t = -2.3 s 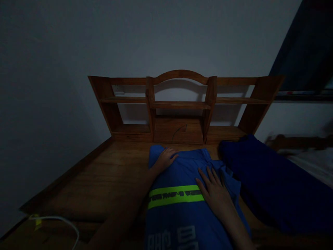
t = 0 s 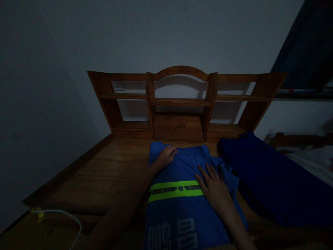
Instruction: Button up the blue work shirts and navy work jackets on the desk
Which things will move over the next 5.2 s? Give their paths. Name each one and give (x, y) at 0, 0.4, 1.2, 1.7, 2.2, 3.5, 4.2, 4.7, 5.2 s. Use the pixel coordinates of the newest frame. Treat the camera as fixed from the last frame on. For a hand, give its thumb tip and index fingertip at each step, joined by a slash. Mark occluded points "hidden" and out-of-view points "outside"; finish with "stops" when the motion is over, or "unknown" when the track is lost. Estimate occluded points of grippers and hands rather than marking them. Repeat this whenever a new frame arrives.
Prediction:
blue work shirt with neon stripe: (187, 194) (188, 195) (188, 195) (188, 195) (187, 194) (188, 196) (190, 203) (198, 197) hidden
left hand: (177, 152)/(181, 147) (170, 148)/(174, 147) (173, 148)/(174, 148) (177, 151)/(176, 150) (181, 155)/(181, 151) (186, 163)/(192, 156) (124, 194)/(134, 185) (158, 179)/(156, 155) (138, 121)/(150, 108)

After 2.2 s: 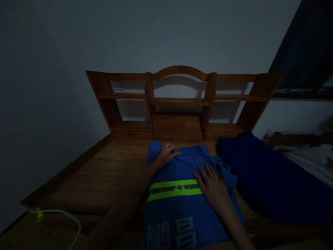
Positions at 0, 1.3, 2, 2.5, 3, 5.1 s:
blue work shirt with neon stripe: (186, 193) (187, 195) (189, 201) (196, 195) hidden (329, 138)
left hand: (180, 154)/(180, 151) (185, 162)/(191, 155) (123, 193)/(133, 184) (157, 178)/(155, 155) (136, 120)/(147, 108) (291, 98)/(280, 101)
right hand: (197, 177)/(200, 165) (198, 175)/(204, 163) (169, 227)/(148, 217) (213, 178)/(204, 179) unknown

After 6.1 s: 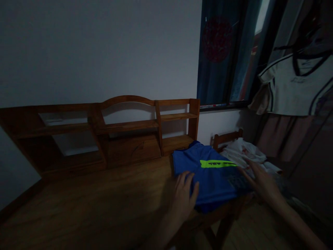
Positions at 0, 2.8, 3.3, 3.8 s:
blue work shirt with neon stripe: (209, 172) (199, 172) (203, 173) (207, 174)
right hand: (234, 170)/(236, 158) (198, 162)/(201, 153) unknown

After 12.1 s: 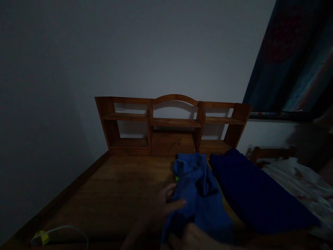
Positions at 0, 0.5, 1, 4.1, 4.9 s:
blue work shirt with neon stripe: (198, 198) (183, 201) (171, 200) (180, 187) (180, 189)
right hand: outside/(169, 249) (197, 173)/(190, 166) (174, 164)/(169, 162) (185, 169)/(183, 158) (185, 167)/(183, 164)

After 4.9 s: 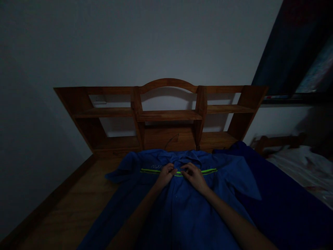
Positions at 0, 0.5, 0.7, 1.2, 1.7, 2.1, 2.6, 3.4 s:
right hand: (183, 171)/(182, 167) (184, 171)/(182, 171) (183, 171)/(182, 171) (183, 171)/(183, 172) (183, 171)/(183, 160) (183, 171)/(183, 169) (184, 170)/(184, 168) (185, 169)/(185, 167)

